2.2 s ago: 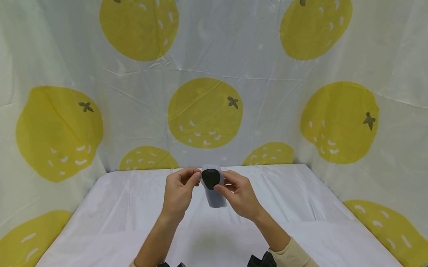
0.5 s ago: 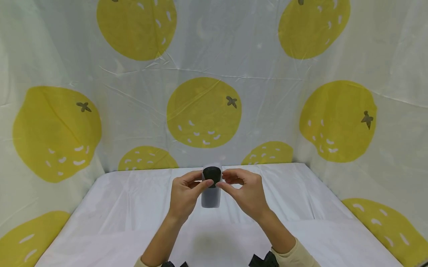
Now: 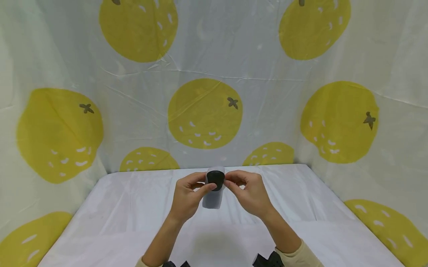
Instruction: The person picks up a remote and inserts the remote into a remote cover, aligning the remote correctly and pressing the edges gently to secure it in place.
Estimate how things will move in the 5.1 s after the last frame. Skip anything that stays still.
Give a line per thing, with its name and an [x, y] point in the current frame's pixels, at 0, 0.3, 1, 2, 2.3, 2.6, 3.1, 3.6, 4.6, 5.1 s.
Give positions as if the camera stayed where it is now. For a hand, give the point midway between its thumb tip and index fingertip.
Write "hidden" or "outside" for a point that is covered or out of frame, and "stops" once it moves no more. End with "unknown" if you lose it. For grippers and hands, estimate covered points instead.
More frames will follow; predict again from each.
translucent remote cover: [213, 191] [215, 187] [213, 191] [215, 183] [215, 183] [213, 183] [213, 182] [216, 182] [215, 186] [216, 182]
left hand: [219, 182] [219, 180] [213, 178] [205, 175] [209, 181] [206, 183] [204, 174] [212, 176] [216, 179] [217, 178]
right hand: [227, 182] [229, 179] [223, 178] [221, 181] [220, 182] [218, 183] [217, 182] [221, 180] [227, 182] [231, 179]

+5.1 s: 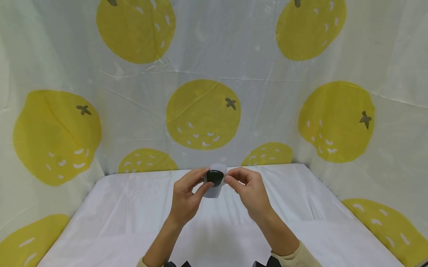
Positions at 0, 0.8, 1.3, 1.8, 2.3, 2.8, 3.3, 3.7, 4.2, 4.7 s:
left hand: [216, 179] [214, 180] [209, 181] [208, 182] [205, 182] [204, 189] [206, 183] [208, 182] [205, 186] [206, 180]
right hand: [229, 179] [221, 182] [219, 184] [218, 184] [217, 185] [216, 189] [218, 187] stops

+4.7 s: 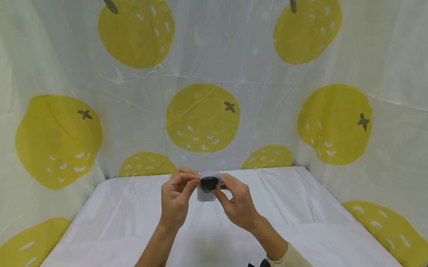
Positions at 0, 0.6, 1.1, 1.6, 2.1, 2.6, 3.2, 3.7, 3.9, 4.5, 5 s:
left hand: [204, 181] [211, 180] [211, 181] [214, 183] [212, 182] [209, 180] [203, 190] [204, 181] [204, 179] [213, 180] [215, 183]
right hand: [214, 186] [217, 185] [222, 183] [227, 181] [224, 180] [216, 188] [211, 193] [213, 188] [212, 189] [217, 185] [227, 179]

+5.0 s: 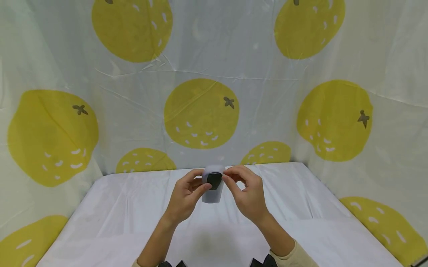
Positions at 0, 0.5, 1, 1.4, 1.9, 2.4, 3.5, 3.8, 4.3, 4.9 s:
left hand: [215, 182] [219, 183] [216, 181] [216, 180] [215, 181] [215, 182] [212, 183] [212, 183] [211, 182] [206, 175]
right hand: [227, 178] [231, 177] [228, 178] [225, 178] [222, 176] [220, 181] stops

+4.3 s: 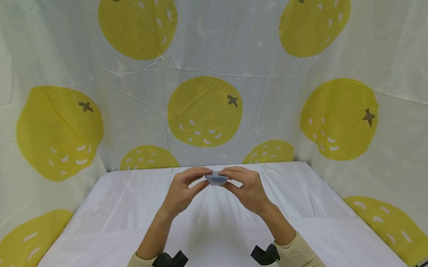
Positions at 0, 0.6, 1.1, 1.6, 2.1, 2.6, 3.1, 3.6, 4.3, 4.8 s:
black remote control: [216, 179] [215, 174] [214, 176] [213, 172] [213, 169] [216, 173] [215, 181] [215, 190] [213, 206] [214, 215]
translucent remote cover: [216, 179] [215, 174] [214, 176] [213, 172] [213, 169] [216, 173] [215, 181] [215, 190] [213, 206] [214, 215]
left hand: [214, 179] [210, 173] [213, 178] [212, 178] [213, 177] [216, 180] [215, 187] [215, 195] [212, 210] [213, 218]
right hand: [224, 181] [223, 181] [221, 184] [222, 185] [226, 171] [222, 178] [221, 186] [221, 194] [221, 209] [223, 219]

